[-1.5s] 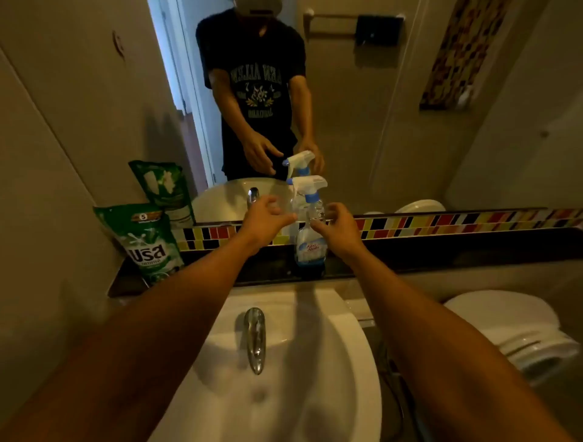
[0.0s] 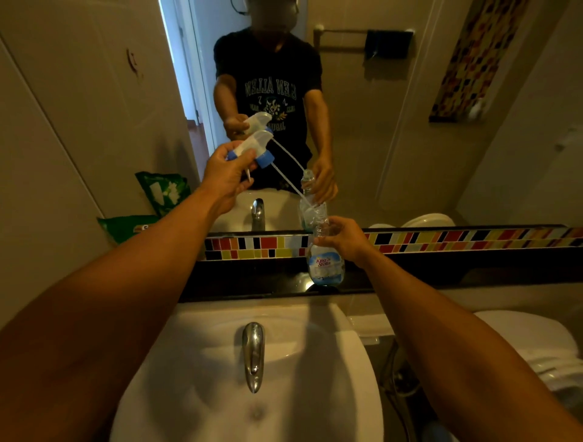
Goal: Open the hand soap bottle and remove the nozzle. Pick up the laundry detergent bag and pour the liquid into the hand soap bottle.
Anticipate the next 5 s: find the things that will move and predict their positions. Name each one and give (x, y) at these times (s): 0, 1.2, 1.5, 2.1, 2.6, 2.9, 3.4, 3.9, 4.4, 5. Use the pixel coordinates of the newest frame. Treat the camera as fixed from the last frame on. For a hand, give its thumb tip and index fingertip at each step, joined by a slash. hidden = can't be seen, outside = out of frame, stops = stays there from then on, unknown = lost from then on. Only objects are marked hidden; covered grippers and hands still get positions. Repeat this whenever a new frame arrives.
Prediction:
clear soap bottle with blue label: (324, 256) (317, 250) (298, 258) (284, 251) stops
white and blue spray nozzle: (254, 148) (203, 234) (220, 261) (230, 269) (232, 269) (225, 270) stops
green laundry detergent bag: (128, 229) (128, 229) (128, 229) (128, 229) (128, 229) (128, 229) (128, 229) (136, 256) (138, 253) (177, 231)
left hand: (253, 152)/(246, 144) (198, 237)/(202, 238) (211, 273)/(218, 274) (225, 279)/(224, 275) (228, 281)/(223, 271) (210, 278)/(208, 270) (130, 288)/(130, 277) (111, 242)/(101, 220) (112, 235)/(109, 235) (161, 192)/(160, 191)
right hand: (316, 242)/(317, 227) (312, 238)/(316, 227) (295, 245)/(299, 231) (278, 243)/(285, 225) (275, 249)/(290, 217) (270, 252)/(283, 233) (201, 274)/(203, 252) (170, 247)/(172, 233) (178, 245)/(170, 245) (213, 236)/(211, 227)

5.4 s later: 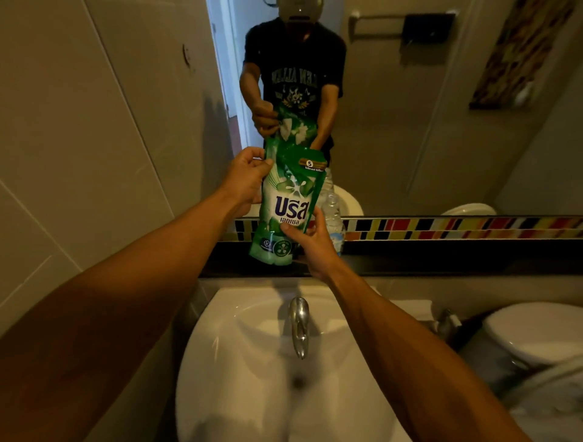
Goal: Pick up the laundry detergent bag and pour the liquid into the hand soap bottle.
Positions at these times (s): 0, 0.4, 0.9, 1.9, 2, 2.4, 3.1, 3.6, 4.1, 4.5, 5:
green laundry detergent bag: (290, 202) (300, 212) (295, 215) (295, 210) (294, 209) (293, 208) (291, 205) (290, 204) stops
left hand: (272, 162)/(271, 157) (285, 173)/(285, 165) (285, 175)/(283, 163) (295, 166)/(293, 153) (295, 166)/(293, 152) (295, 166)/(293, 152) (294, 162)/(293, 147) (294, 161)/(293, 146) (295, 158)/(295, 143) stops
right hand: (281, 228)/(302, 205) (296, 236)/(317, 210) (293, 238)/(315, 212) (293, 227)/(311, 210) (294, 227)/(312, 210) (294, 227)/(310, 209) (292, 223)/(309, 207) (288, 221)/(308, 205) stops

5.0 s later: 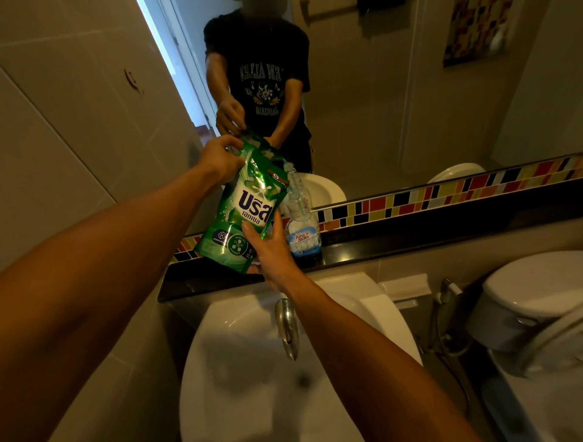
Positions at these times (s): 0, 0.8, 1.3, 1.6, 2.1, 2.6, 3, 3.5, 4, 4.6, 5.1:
green laundry detergent bag: (247, 206) (245, 204) (245, 203) (245, 202) (244, 201) (245, 201) (246, 202) (254, 211) (265, 226) (260, 238) (201, 237)
left hand: (244, 161)/(243, 146) (244, 158)/(243, 142) (244, 156)/(243, 140) (246, 154)/(246, 138) (247, 153)/(247, 137) (248, 154)/(248, 137) (247, 155)/(247, 138) (247, 169)/(246, 153) (244, 191)/(241, 178) (229, 214)/(228, 211) (166, 219)/(166, 218)
right hand: (241, 225)/(263, 205) (236, 223)/(261, 204) (237, 222)/(261, 203) (237, 222)/(262, 203) (238, 222)/(264, 204) (238, 222)/(262, 203) (237, 222)/(262, 204) (249, 232)/(270, 207) (261, 248)/(284, 216) (264, 263)/(279, 237) (213, 249)/(218, 228)

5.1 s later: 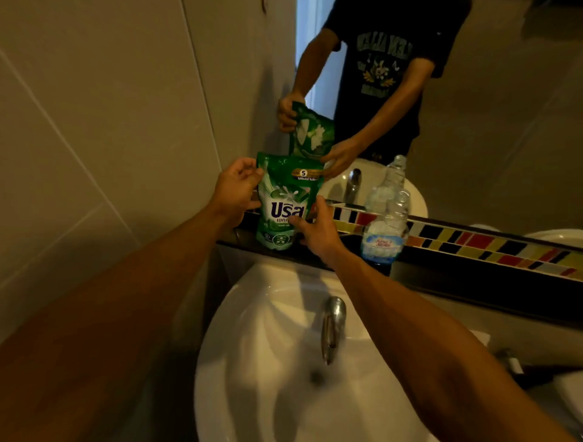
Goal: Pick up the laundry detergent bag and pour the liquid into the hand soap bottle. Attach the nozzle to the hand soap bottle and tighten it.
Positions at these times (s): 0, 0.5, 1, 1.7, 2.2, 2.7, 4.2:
clear soap bottle with blue label: (386, 235) (386, 235) (386, 235) (386, 235) (386, 233) (391, 235) (423, 279)
white and blue spray nozzle: hidden (323, 238) (323, 238) (323, 238) (323, 237) (315, 234) (355, 130)
green laundry detergent bag: (286, 202) (247, 194) (245, 196) (241, 189) stops
left hand: (263, 170)/(264, 169) (220, 173)/(221, 170) (231, 201)/(210, 184) (311, 244)/(296, 230) (330, 240)/(320, 230) (318, 230)/(316, 235) (351, 151)/(352, 114)
right hand: (291, 219)/(303, 199) (257, 202)/(266, 181) (259, 214)/(270, 182) (358, 246)/(374, 232) (386, 223)/(405, 205) (390, 223)/(398, 207) (408, 258)/(427, 228)

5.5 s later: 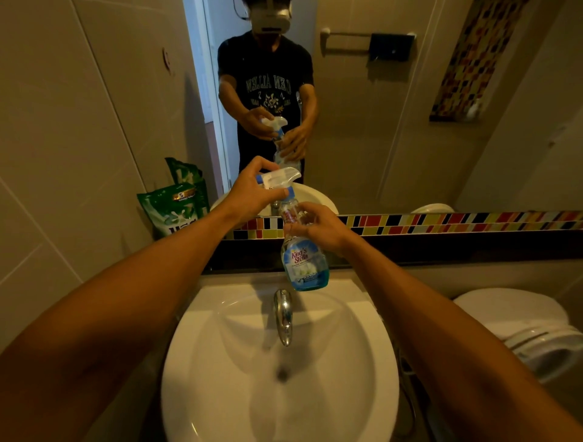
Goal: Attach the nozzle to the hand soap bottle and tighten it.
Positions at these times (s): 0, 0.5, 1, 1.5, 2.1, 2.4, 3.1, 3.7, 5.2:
clear soap bottle with blue label: (302, 252) (302, 252) (300, 249) (297, 249) (300, 248) (300, 248) (297, 249) (292, 249) (287, 253)
left hand: (288, 192)/(278, 171) (287, 194)/(278, 170) (286, 190)/(274, 167) (282, 191)/(271, 166) (283, 189)/(273, 165) (286, 189)/(273, 168) (278, 191)/(271, 168) (274, 191)/(267, 167) (281, 191)/(270, 166)
right hand: (284, 226)/(289, 213) (285, 227)/(288, 216) (283, 225)/(286, 214) (279, 223)/(281, 212) (282, 223)/(285, 211) (281, 225)/(284, 212) (279, 225)/(279, 212) (274, 226)/(275, 213) (275, 227)/(272, 213)

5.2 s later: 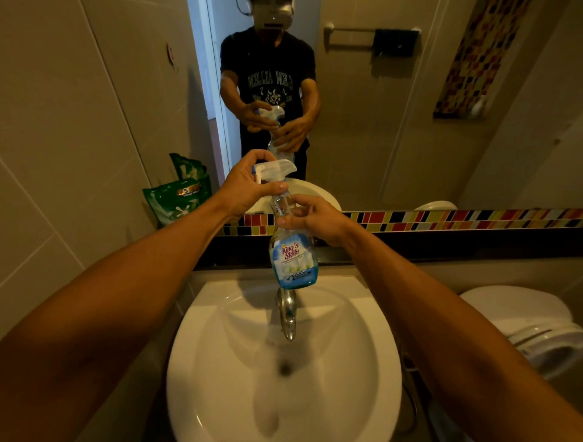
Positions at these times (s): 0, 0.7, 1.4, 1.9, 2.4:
clear soap bottle with blue label: (291, 248) (309, 240) (335, 226) (339, 224) (339, 222)
white and blue spray nozzle: (275, 171) (301, 178) (336, 184) stops
left hand: (286, 186)/(275, 162) (283, 206)/(275, 185) (324, 242)/(326, 228) (332, 239)/(330, 227) (333, 238)/(328, 225)
right hand: (280, 222)/(277, 208) (299, 222)/(301, 207) (333, 213)/(333, 199) (338, 212)/(338, 199) (339, 217)/(346, 195)

